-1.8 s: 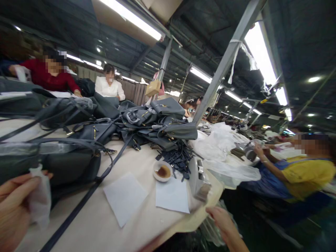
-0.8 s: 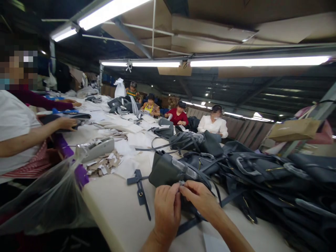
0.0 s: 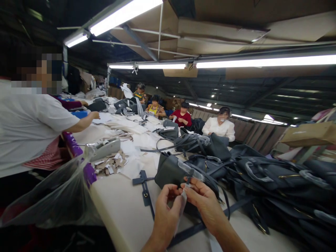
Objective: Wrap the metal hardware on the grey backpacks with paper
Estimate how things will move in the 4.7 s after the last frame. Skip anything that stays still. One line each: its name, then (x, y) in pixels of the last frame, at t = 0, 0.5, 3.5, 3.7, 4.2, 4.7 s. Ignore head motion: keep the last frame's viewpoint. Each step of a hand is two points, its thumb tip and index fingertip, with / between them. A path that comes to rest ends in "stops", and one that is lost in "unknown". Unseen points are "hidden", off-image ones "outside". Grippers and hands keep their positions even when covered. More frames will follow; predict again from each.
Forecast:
grey backpack: (184, 178) (184, 178) (191, 141) stops
grey backpack: (208, 168) (208, 168) (202, 173) (204, 181) (191, 213) (191, 203)
left hand: (182, 195)/(179, 190) (182, 206)/(191, 207) (157, 215)/(157, 214) (156, 215)/(157, 205) (160, 201)/(160, 199) (167, 193)/(170, 182)
right hand: (186, 186)/(184, 179) (184, 184)/(185, 181) (189, 183)/(195, 175) (189, 202)/(195, 187) outside/(165, 221) (225, 228)/(210, 223)

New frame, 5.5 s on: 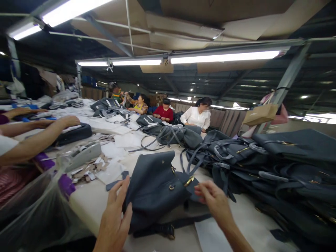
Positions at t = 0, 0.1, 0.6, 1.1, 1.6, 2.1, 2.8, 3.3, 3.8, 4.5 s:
grey backpack: (156, 190) (160, 194) (161, 193) (162, 193) (161, 194) (162, 192) (163, 188) (164, 192) stops
left hand: (129, 201)/(129, 179) (129, 206)/(133, 183) (127, 207)/(133, 185) (153, 182)/(162, 176) (168, 169)/(169, 171) (179, 207)/(176, 213) (203, 213)/(199, 214) (206, 221)/(201, 225) (203, 222)/(202, 224) (200, 224)/(203, 222)
right hand: (198, 183)/(199, 188) (203, 174)/(204, 178) (174, 166)/(177, 162) (178, 174)/(177, 168) (176, 179)/(174, 172) (181, 176)/(178, 171) (210, 214)/(205, 211) (211, 237)/(208, 234) (204, 229)/(206, 242) (203, 230)/(202, 233)

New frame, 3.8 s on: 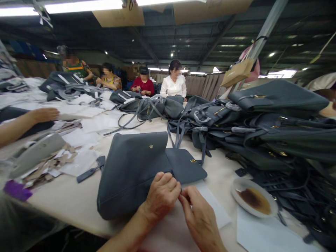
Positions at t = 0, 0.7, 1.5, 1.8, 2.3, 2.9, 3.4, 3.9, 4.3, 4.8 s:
grey backpack: (141, 172) (140, 170) (141, 171) (141, 174) (141, 175) (143, 175) (142, 176) (142, 175) (133, 175) (141, 174)
left hand: (180, 188)/(180, 188) (176, 192)/(181, 188) (179, 192)/(180, 197) (178, 192)/(181, 198) (177, 190)/(179, 197) (177, 192)/(179, 198) (177, 190)/(177, 196) (170, 187)/(169, 192) (152, 174)/(150, 180) (160, 181)/(163, 184)
right hand: (181, 194)/(183, 204) (179, 197)/(180, 197) (184, 199)/(183, 202) (186, 194)/(186, 200) (187, 198)/(186, 197) (185, 194)/(186, 199) (181, 204)/(182, 217) (195, 192)/(191, 184) (187, 179)/(183, 191) (182, 168)/(181, 159)

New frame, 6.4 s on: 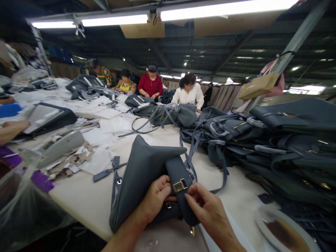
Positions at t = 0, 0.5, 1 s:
grey backpack: (151, 181) (151, 179) (159, 167)
left hand: (177, 187)/(178, 185) (175, 185)/(176, 183) (182, 171)/(184, 166)
right hand: (187, 196)/(187, 200) (204, 202)/(202, 203) unknown

